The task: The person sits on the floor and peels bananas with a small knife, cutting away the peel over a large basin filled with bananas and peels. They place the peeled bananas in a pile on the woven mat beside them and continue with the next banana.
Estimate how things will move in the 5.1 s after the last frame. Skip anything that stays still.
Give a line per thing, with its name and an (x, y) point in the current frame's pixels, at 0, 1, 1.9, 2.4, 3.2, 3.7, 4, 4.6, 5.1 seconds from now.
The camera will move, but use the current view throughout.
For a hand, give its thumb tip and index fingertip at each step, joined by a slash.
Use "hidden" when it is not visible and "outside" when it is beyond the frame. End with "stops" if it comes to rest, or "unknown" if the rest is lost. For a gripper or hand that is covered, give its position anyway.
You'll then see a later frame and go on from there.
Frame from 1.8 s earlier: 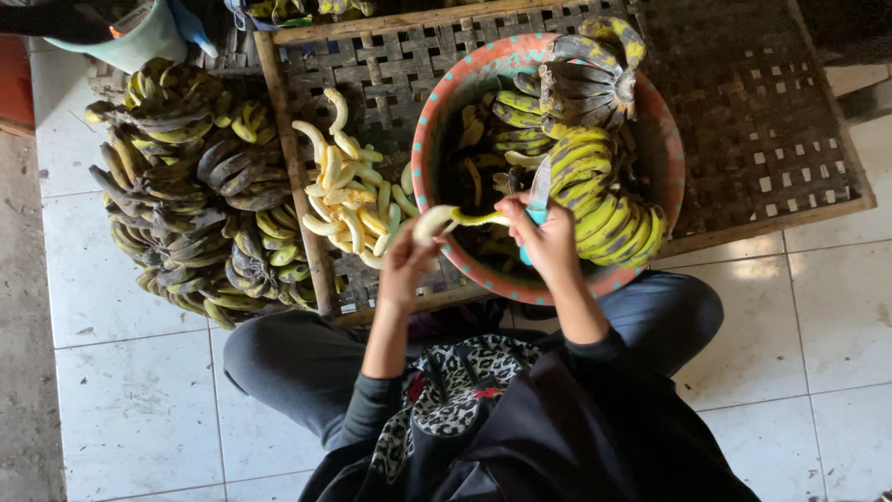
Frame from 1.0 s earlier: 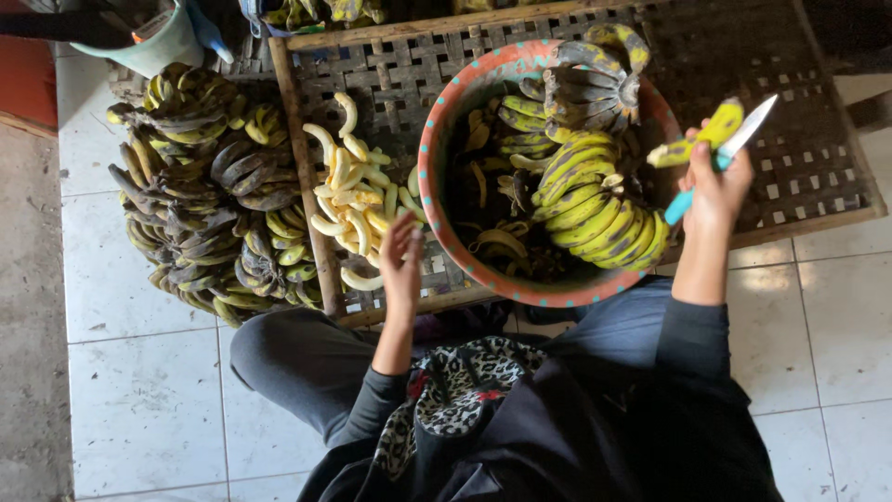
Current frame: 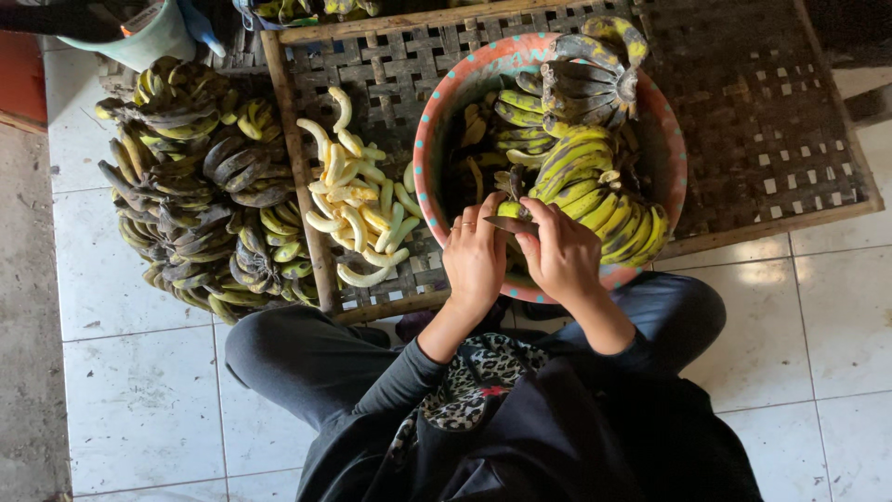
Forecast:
small knife with turquoise handle: (524, 226) (527, 232) (536, 219) (535, 215) (560, 209) (579, 204) (542, 214) (558, 201) (526, 215)
small banana: (510, 212) (459, 210) (492, 222) (435, 208) (352, 195) hidden hidden hidden hidden
small banana: hidden hidden hidden hidden hidden (554, 199) (531, 199) (491, 230) (449, 199)
left hand: (502, 225)/(495, 191) (439, 205)/(443, 171) (494, 222)/(499, 201) (449, 218)/(442, 184) (375, 212)/(330, 200) (559, 219)/(550, 172) (524, 214)/(523, 179) (501, 223)/(506, 203) (433, 192)/(425, 157)
right hand: (518, 227)/(527, 196) (512, 240)/(519, 217) (527, 207)/(524, 220) (530, 197)/(522, 210) (579, 171)/(571, 167) (553, 212)/(560, 182) (535, 220)/(544, 182) (563, 182)/(549, 195) (509, 221)/(518, 195)

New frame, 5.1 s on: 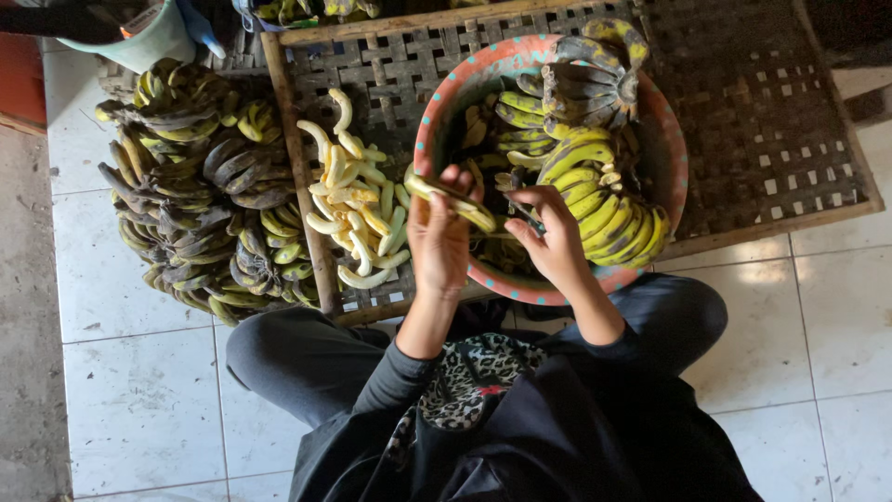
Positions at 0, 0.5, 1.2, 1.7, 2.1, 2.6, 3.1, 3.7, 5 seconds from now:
small knife with turquoise handle: (527, 216) (497, 241) (528, 207) (516, 216) (520, 177) (695, 124) (549, 222) (514, 204) (519, 215)
small banana: (450, 201) (456, 204) (479, 207) (475, 206) (359, 204) (371, 219) stops
small banana: hidden hidden hidden hidden hidden (648, 135) (522, 199) (498, 224) (479, 207)
left hand: (434, 194)/(426, 159) (435, 202)/(442, 172) (483, 214)/(464, 183) (482, 215)/(473, 181) (373, 196)/(338, 177) (453, 216)/(453, 195) (511, 222)/(516, 172) (494, 214)/(497, 195) (470, 210)/(472, 184)
right hand: (509, 222)/(519, 197) (473, 230)/(482, 210) (505, 199)/(502, 208) (514, 188)/(502, 200) (531, 190)/(519, 162) (655, 122)/(680, 103) (537, 225)/(551, 178) (529, 204)/(521, 204) (506, 195)/(498, 204)

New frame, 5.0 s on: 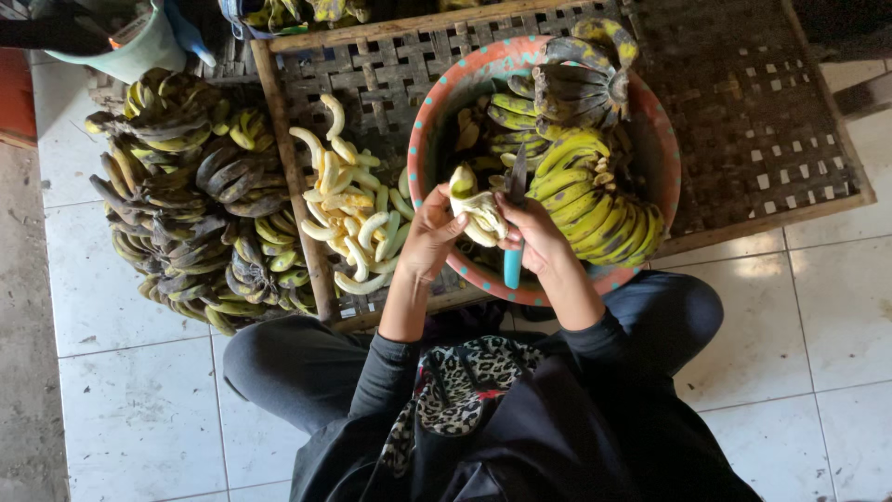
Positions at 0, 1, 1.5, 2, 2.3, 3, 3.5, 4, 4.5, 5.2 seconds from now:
small knife with turquoise handle: (514, 216) (514, 168) (672, 82) (598, 177) (576, 175) (500, 244) (495, 223) (516, 209) (495, 239) (474, 256)
small banana: (474, 209) (334, 208) hidden hidden hidden hidden hidden hidden hidden hidden
small banana: hidden hidden (628, 120) (562, 173) (542, 178) (454, 228) (456, 214) (467, 223) (469, 218) (417, 216)
left hand: (466, 213)/(467, 187) (354, 205)/(331, 176) (399, 203)/(368, 174) (568, 205)/(552, 146) (539, 207)/(530, 177) (484, 246)/(451, 235) (479, 227)/(454, 203) (479, 232)/(467, 210) (470, 219)/(464, 207) (420, 216)/(415, 216)
right hand: (501, 197)/(493, 205) (529, 162)/(520, 161) (638, 97)/(640, 83) (577, 165)/(571, 150) (550, 176)/(554, 157) (472, 240)/(471, 237) (476, 222)/(478, 227) (482, 214)/(482, 213) (503, 202)/(493, 216) (449, 254)/(454, 232)

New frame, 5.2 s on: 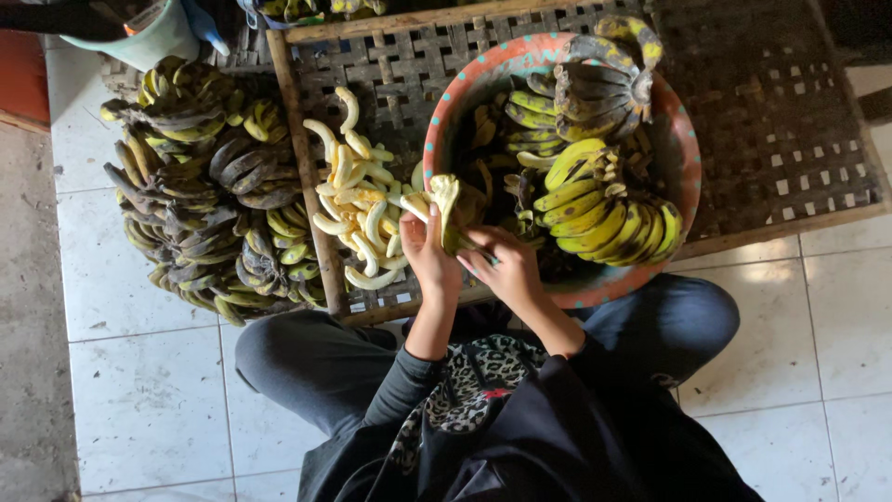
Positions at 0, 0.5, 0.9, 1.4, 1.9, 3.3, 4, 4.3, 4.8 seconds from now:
small knife with turquoise handle: (485, 254) (463, 270) (508, 229) (557, 207) (674, 159) (550, 191) (514, 223) (530, 212) (524, 223)
small banana: (429, 212) (422, 222) (442, 210) (369, 199) hidden hidden hidden hidden hidden
long banana: hidden hidden hidden (576, 221) (651, 124) (401, 214) (448, 212) (468, 212) (481, 216)
left hand: (431, 212)/(426, 212) (426, 211)/(416, 218) (436, 208)/(442, 195) (377, 191)/(344, 178) (492, 213)/(484, 185) (398, 222)/(379, 187) (454, 215)/(440, 180) (461, 207)/(459, 179) (482, 214)/(464, 182)
right hand: (460, 251)/(466, 229) (467, 263)/(464, 245) (501, 200)/(495, 208) (550, 206)/(544, 189) (655, 147)/(632, 142) (556, 183)/(555, 196) (481, 228)/(489, 223) (502, 208)/(501, 211) (524, 190)/(508, 191)

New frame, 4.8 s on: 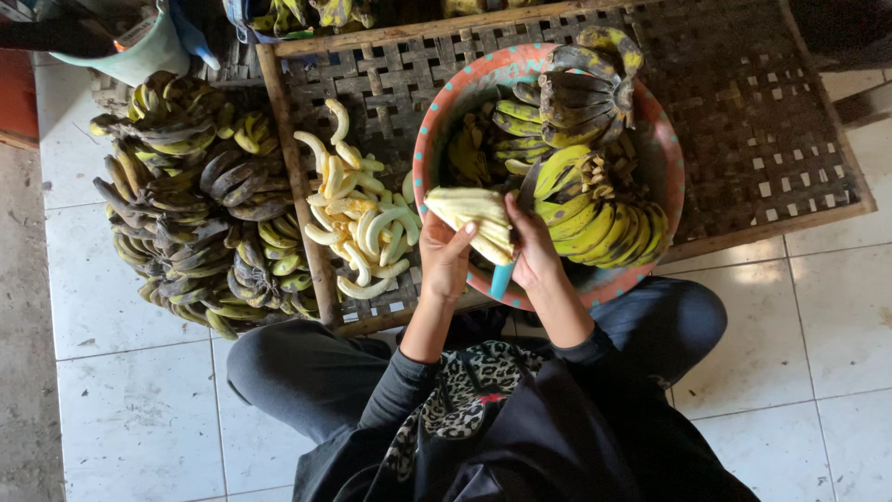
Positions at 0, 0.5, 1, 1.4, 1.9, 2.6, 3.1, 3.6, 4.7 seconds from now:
small knife with turquoise handle: (514, 230) (494, 189) (626, 151) (586, 189) (527, 220) (545, 210) (504, 245) (485, 239) (511, 217)
long banana: (471, 223) (382, 222) (370, 203) stops
small banana: hidden hidden (585, 161) (551, 194) (516, 201) (410, 247) (432, 222) (444, 213) (340, 207)
left hand: (472, 221)/(454, 191) (390, 225)/(355, 211) (395, 213)/(369, 192) (561, 207)/(548, 164) (507, 215)/(508, 183) (421, 260)/(408, 231) (439, 218)/(421, 183) (441, 212)/(436, 191) (362, 215)/(330, 197)
right hand: (513, 198)/(498, 199) (495, 212)/(497, 194) (594, 153)/(597, 147) (560, 194)/(570, 179) (522, 221)/(532, 183) (548, 182)/(539, 195) (476, 234)/(482, 228) (471, 235)/(486, 224) (512, 229)/(524, 214)

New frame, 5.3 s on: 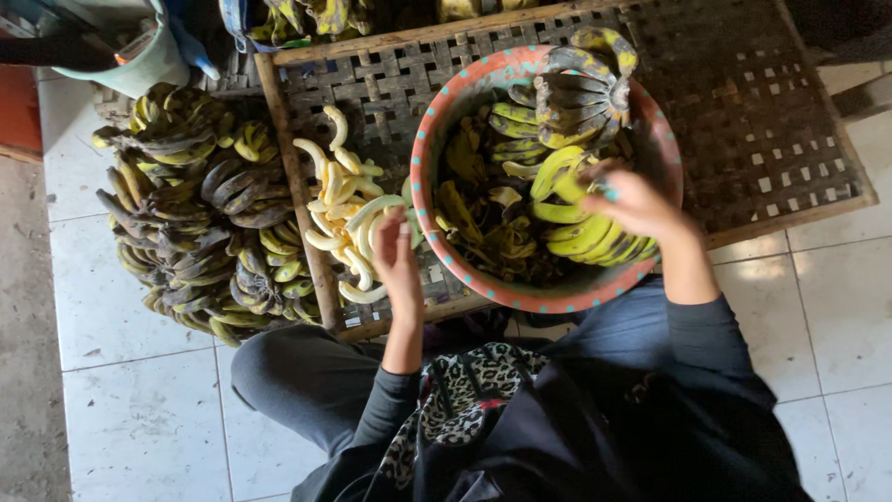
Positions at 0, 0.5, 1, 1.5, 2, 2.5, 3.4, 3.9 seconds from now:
small knife with turquoise handle: (608, 191) (554, 212) (525, 232) (523, 238) (518, 207) (506, 251) (515, 236) (547, 216)
long banana: (576, 190) (514, 215) (511, 221) (480, 230) (387, 235) (454, 236) (467, 227) (348, 215)
left hand: (407, 225)/(401, 206) (519, 230)/(505, 184) (516, 241)/(504, 194) (474, 237)/(476, 217) (372, 254)/(370, 216) (455, 235)/(436, 196) (473, 229)/(463, 201) (365, 224)/(336, 203)
right hand: (586, 201)/(591, 191) (536, 215)/(540, 186) (519, 236)/(527, 202) (519, 216)/(514, 228) (517, 205)/(526, 194) (483, 232)/(489, 235) (515, 198)/(501, 208) (544, 214)/(549, 198)

